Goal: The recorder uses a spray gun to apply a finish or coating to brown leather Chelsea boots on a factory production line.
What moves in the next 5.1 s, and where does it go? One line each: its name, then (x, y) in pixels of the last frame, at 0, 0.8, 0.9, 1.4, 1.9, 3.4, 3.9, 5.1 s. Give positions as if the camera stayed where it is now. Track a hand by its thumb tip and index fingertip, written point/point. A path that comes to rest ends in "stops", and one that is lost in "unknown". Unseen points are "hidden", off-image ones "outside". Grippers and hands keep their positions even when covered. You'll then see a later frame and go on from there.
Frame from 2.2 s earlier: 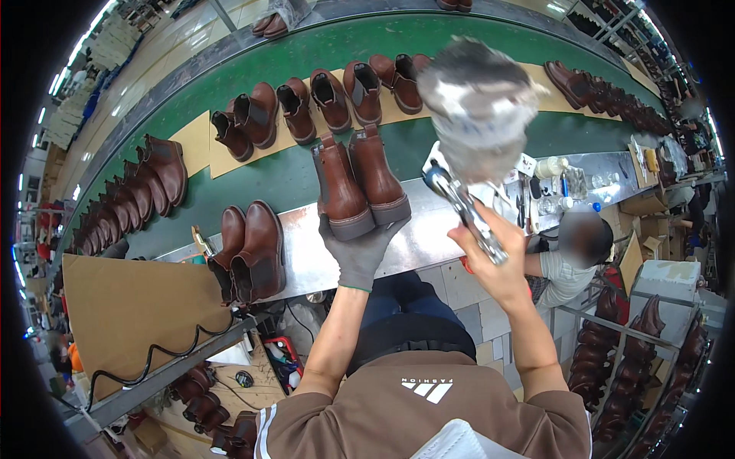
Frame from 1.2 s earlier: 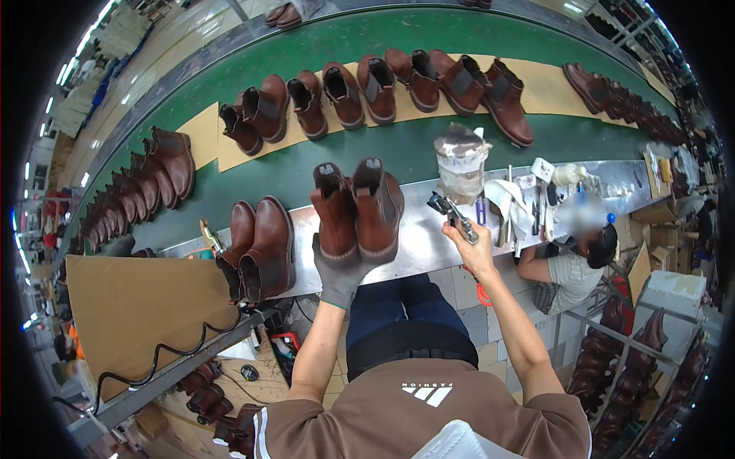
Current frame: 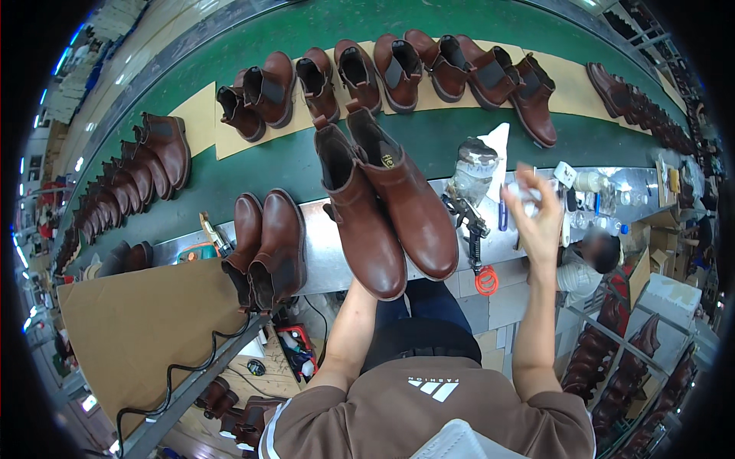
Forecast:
spray gun with plastic-wrapped cup: (470, 193) (478, 188) (433, 185) (440, 171) (399, 209) (448, 202) (480, 196) (484, 185)
pair of brown Chelsea boots: (385, 209) (368, 180) (356, 186) (354, 181) (330, 162) (370, 192) (371, 194) (371, 217)
left hand: (358, 212)/(372, 184) (342, 180)/(357, 158) (344, 180)/(359, 157) (337, 178)/(349, 157) (321, 175)/(322, 160) (345, 185)/(352, 167) (348, 198)/(355, 180) (362, 226)/(370, 201)
right hand: (492, 203)/(505, 184) (455, 270)/(455, 246) (431, 269)/(433, 234) (420, 255)/(433, 219) (397, 291)/(405, 247) (433, 281)/(450, 240) (446, 280)/(460, 244) (465, 231)/(464, 226)

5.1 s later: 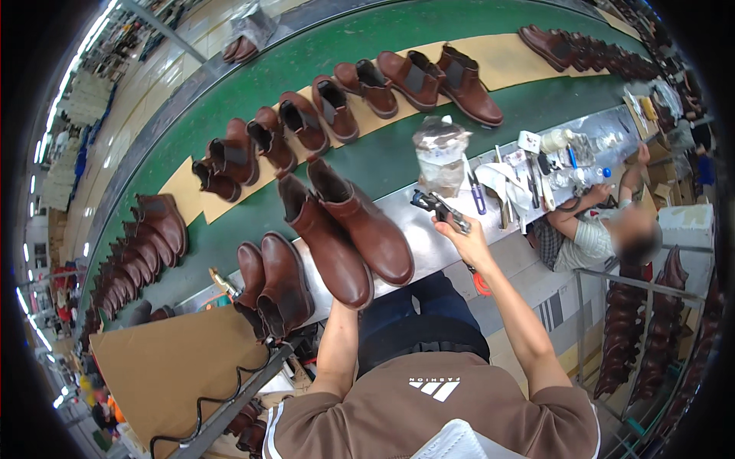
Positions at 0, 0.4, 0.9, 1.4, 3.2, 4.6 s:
spray gun with plastic-wrapped cup: (443, 178) (438, 184) (434, 191) stops
pair of brown Chelsea boots: (345, 235) (350, 252) (327, 279) (352, 350) (293, 430) hidden
pair of brown Chelsea boots: (226, 162) (226, 162) (226, 162) (226, 162) (226, 162) (211, 175)
left hand: (337, 244)/(341, 222) (339, 253)/(342, 229) (312, 275)/(307, 241) (341, 372)/(319, 344) (301, 439)/(300, 441) (211, 194)/(203, 183)
right hand: (437, 225)/(437, 221) (436, 220)/(440, 217) (384, 222)/(382, 206) (355, 322)/(355, 319) (281, 433)/(283, 425) (440, 282)/(444, 269)

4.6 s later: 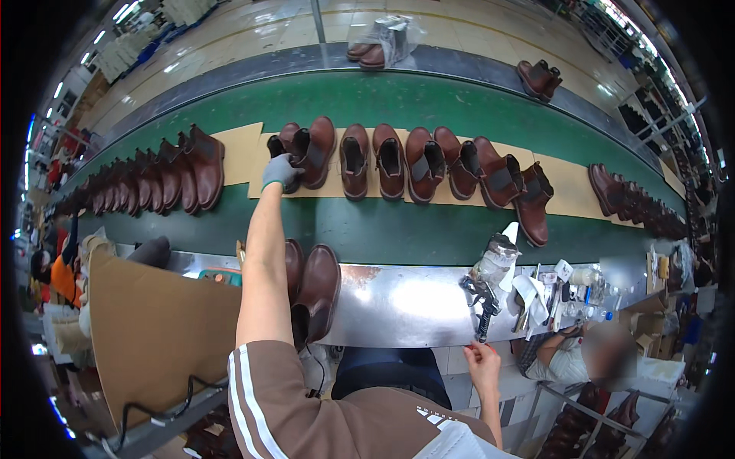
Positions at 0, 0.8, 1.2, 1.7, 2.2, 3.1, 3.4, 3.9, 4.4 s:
pair of brown Chelsea boots: (303, 154) (411, 297) (402, 307) (425, 301) (411, 296) (414, 302) (406, 300) (409, 297) (417, 302)
left hand: (300, 172)/(296, 157) (423, 356)/(424, 348) (349, 295)/(360, 299) (366, 275)/(390, 283) (392, 276)/(371, 265) (390, 257)/(403, 257) (391, 266)/(401, 266) (395, 268)/(405, 266) (405, 273)/(415, 268)
right hand: (468, 350)/(474, 342) (445, 289)/(433, 278) (448, 292)/(440, 296) (477, 296)/(448, 298) (445, 287)/(443, 286) (430, 289)/(465, 258) (485, 316)/(515, 308) (478, 324)/(481, 315) (463, 327)/(471, 310)

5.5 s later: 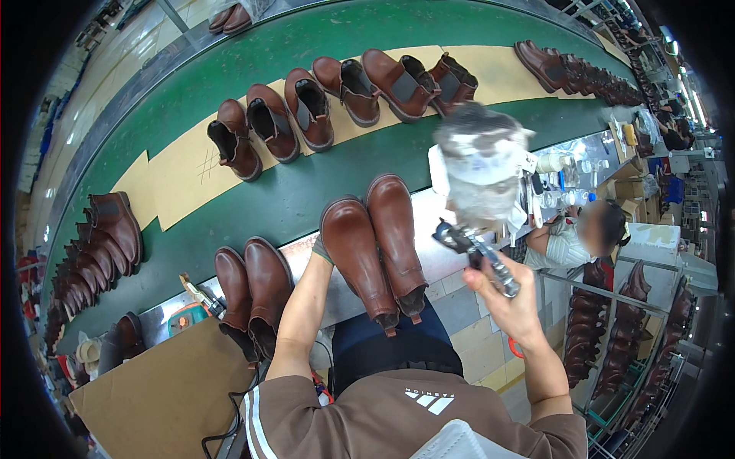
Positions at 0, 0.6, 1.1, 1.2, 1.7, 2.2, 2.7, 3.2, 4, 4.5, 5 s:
spray gun with plastic-wrapped cup: (480, 204) (463, 178) (487, 196) (480, 205) (447, 193) (457, 178) (480, 189) (478, 195) (483, 187) (456, 189) (456, 189)
right hand: (462, 269)/(467, 247) (458, 245)/(462, 232) (461, 261)/(468, 241) (459, 268)/(467, 246) (451, 261)/(458, 235) (454, 245)/(461, 225) (456, 244)/(464, 226) (462, 256)/(468, 233) (462, 231)/(468, 242) (456, 227)/(469, 219) (410, 229)/(408, 230)

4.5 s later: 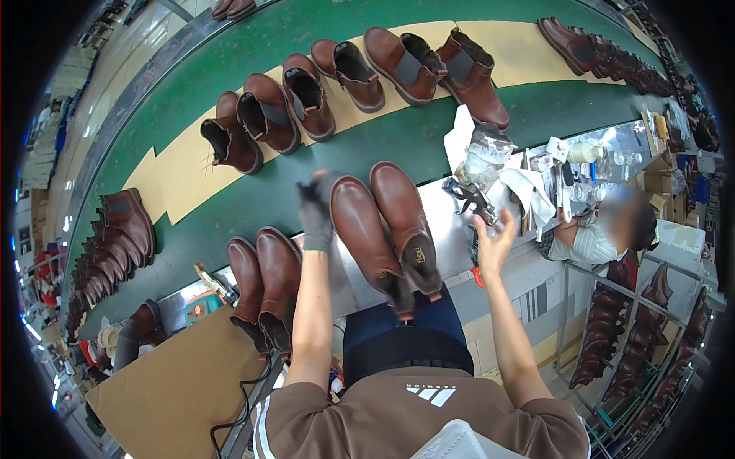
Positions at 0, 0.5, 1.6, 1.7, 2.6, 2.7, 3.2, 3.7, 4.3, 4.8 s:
spray gun with plastic-wrapped cup: (478, 178) (478, 178) (492, 187) (510, 202) (521, 263) (510, 270) (468, 177) (471, 187) (471, 187) (489, 197)
pair of brown Chelsea boots: (386, 235) (383, 231) (375, 233) (376, 232) (378, 239) (379, 244) (369, 258) (359, 265) (410, 255) (379, 240)
left hand: (303, 189)/(322, 181) (352, 249)/(344, 240) (349, 264)/(385, 226) (350, 263)/(385, 225) (353, 270)/(386, 234) (355, 278)/(386, 239) (323, 284)/(351, 264) (332, 260)/(337, 235) (383, 267)/(382, 237) (358, 254)/(354, 228)
right hand: (476, 221)/(491, 212) (426, 223)/(426, 221) (472, 223)/(471, 223) (488, 254)/(487, 249) (491, 328)/(499, 294) (494, 328)/(500, 300) (460, 217)/(470, 213) (387, 288)/(388, 281) (493, 211)/(500, 185) (471, 259)/(470, 242)

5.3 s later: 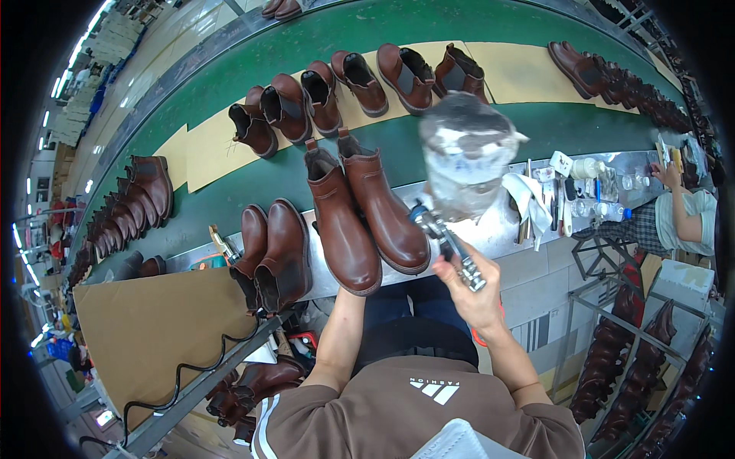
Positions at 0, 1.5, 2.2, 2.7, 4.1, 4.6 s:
spray gun with plastic-wrapped cup: (462, 197) (430, 208) (415, 197) (442, 188) (440, 240) (491, 204)
pair of brown Chelsea boots: (364, 216) (355, 197) (348, 200) (362, 193) (369, 209) (371, 222)
left hand: (339, 223)/(344, 203) (335, 206)/(345, 191) (342, 205)/(353, 191) (346, 193)/(357, 181) (361, 212)/(373, 207) (335, 196)/(324, 194)
right hand: (432, 263)/(444, 235) (417, 280)/(428, 243) (388, 278)/(399, 242) (400, 265)/(418, 231) (428, 295)/(440, 263) (475, 247)/(477, 249)

